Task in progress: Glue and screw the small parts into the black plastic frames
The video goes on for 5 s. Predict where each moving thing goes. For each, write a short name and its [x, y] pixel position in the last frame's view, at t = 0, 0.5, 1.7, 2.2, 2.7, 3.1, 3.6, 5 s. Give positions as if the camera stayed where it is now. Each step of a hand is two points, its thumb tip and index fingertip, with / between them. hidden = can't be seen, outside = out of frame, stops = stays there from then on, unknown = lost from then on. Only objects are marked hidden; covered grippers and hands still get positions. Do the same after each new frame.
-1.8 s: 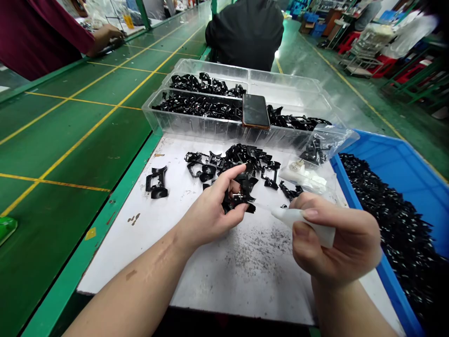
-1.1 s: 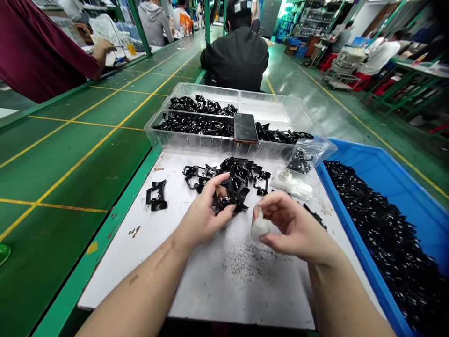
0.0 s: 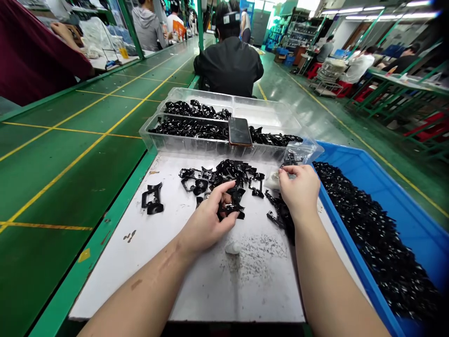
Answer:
black plastic frame: [232, 203] [232, 204] [230, 201] [230, 202] [232, 205] [232, 207] [239, 209] [147, 200]
thin metal screwdriver: [282, 170] [299, 167] [265, 210] [289, 203] [297, 166] hidden hidden [296, 174]
left hand: [234, 213]/[234, 184] [235, 217]/[236, 185] [233, 213]/[231, 180] [234, 215]/[232, 180] [234, 215]/[235, 183] [234, 218]/[237, 186] [239, 224]/[246, 192] [160, 203]/[156, 181]
right hand: [283, 170]/[282, 169] [291, 167]/[290, 166] [269, 210]/[271, 205] [287, 198]/[289, 196] [300, 167]/[297, 166] [276, 179]/[274, 180] [240, 208]/[244, 212] [261, 193]/[248, 190]

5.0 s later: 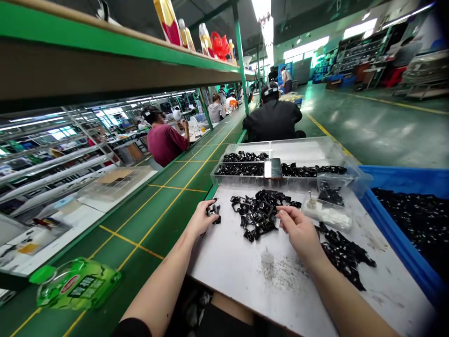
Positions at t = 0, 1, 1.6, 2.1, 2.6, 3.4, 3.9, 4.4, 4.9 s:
left hand: [219, 215]/[218, 201] [215, 215]/[210, 202] [208, 209]/[201, 199] [209, 214]/[202, 209] [208, 213]/[202, 209] unknown
right hand: [279, 209]/[276, 209] [339, 217]/[328, 202] [353, 221]/[340, 200] [348, 218]/[336, 200] [359, 228]/[346, 228] [375, 226]/[374, 231] [334, 166]/[336, 169] [335, 177]/[326, 182] [338, 182]/[334, 186]

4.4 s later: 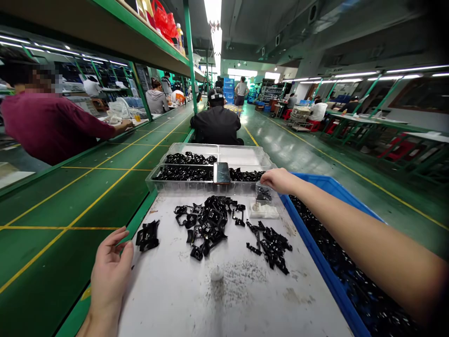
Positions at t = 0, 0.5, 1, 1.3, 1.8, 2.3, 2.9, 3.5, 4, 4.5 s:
black plastic frame: hidden hidden hidden hidden hidden [188, 217] [208, 220] [218, 230] [214, 219] [213, 223]
small black plastic part: hidden hidden hidden hidden hidden [248, 239] [228, 231] [227, 233] [235, 218] [230, 223]
left hand: [134, 240]/[125, 234] [134, 241]/[127, 235] [148, 242]/[149, 236] [203, 264]/[206, 244] [188, 256]/[194, 252] [187, 213]/[186, 208] [209, 219]/[205, 217] [215, 220]/[217, 215] [212, 218]/[210, 213] [216, 223]/[209, 211]
right hand: [268, 183]/[263, 187] [270, 187]/[268, 190] [271, 177]/[265, 179] [250, 230]/[243, 222] [241, 272]/[226, 247] [247, 242]/[241, 239] [226, 226]/[226, 222] [232, 231]/[225, 224] [236, 217]/[238, 210] [229, 229]/[234, 224]

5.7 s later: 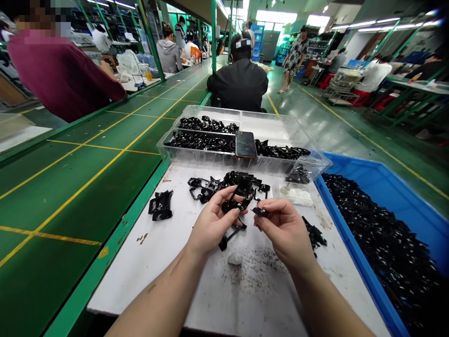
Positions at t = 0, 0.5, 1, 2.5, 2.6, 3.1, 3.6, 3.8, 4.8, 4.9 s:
black plastic frame: [235, 203] [237, 205] [233, 212] [242, 215] [243, 216] [243, 216] [245, 208] [247, 210] stops
small black plastic part: [261, 213] [280, 207] [255, 217] hidden hidden hidden [264, 204] [268, 208] [262, 216] [262, 212]
left hand: [241, 209]/[236, 188] [238, 207]/[235, 191] [234, 211]/[236, 195] [244, 221]/[254, 207] [244, 221]/[255, 207] [243, 221]/[255, 205] [237, 208]/[239, 192] [239, 209]/[241, 192] [243, 213]/[245, 203] [242, 211]/[242, 202]
right hand: [256, 217]/[266, 213] [264, 216]/[279, 215] [258, 221]/[261, 211] [251, 222]/[251, 225] [251, 222]/[252, 224] [251, 221]/[253, 225] [270, 210]/[271, 198] [266, 211]/[268, 203] [254, 216]/[254, 210] [254, 216]/[257, 209]

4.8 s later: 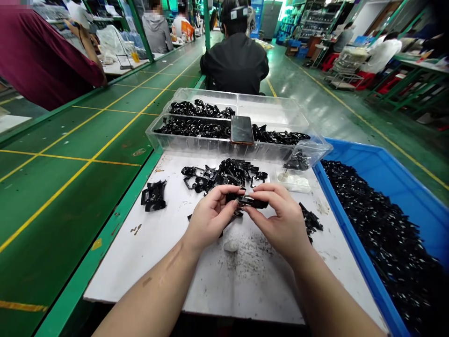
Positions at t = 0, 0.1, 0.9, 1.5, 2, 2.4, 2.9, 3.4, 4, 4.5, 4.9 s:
white glue bottle: [231, 251] [231, 251] [231, 251] [231, 251] [231, 251] [231, 251] [231, 251] [231, 251] [234, 247] [278, 192] [296, 210]
black plastic frame: [243, 201] [243, 200] [243, 197] [245, 199] [234, 204] [242, 214] [246, 200] [244, 207] [225, 192] [236, 205] [237, 207]
small black plastic part: [257, 203] [258, 200] [257, 197] [261, 199] [248, 207] [255, 223] [257, 191] [256, 195] hidden hidden hidden
left hand: [238, 201]/[240, 190] [237, 199]/[237, 189] [238, 200]/[239, 187] [239, 202]/[238, 195] [231, 195]/[223, 188] [244, 201]/[240, 191] [248, 215]/[246, 189] [247, 221]/[252, 191] [232, 195]/[225, 175] [244, 215]/[243, 188] [245, 218]/[242, 185]
right hand: [249, 204]/[249, 198] [250, 204]/[253, 196] [253, 200]/[251, 197] [251, 201]/[256, 194] [255, 209]/[250, 191] [250, 211]/[241, 215] [246, 203]/[248, 195] [240, 205]/[240, 201] [238, 255]/[232, 246] [272, 196]/[275, 179] [286, 205]/[294, 194]

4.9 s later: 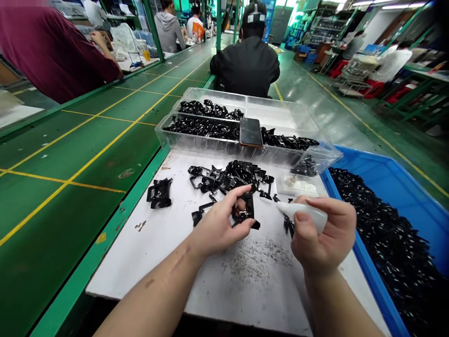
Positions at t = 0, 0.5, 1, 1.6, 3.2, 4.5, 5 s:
white glue bottle: [309, 217] [305, 220] [305, 223] [305, 223] [305, 233] hidden hidden
left hand: [252, 222]/[251, 188] [252, 223]/[252, 188] [249, 223]/[252, 188] [249, 224]/[253, 189] [246, 215]/[244, 180] [246, 217]/[245, 182] [250, 226]/[256, 190]
right hand: [298, 211]/[306, 201] [290, 218]/[301, 211] [289, 220]/[300, 215] [288, 222]/[300, 217] [286, 228]/[298, 226] unknown

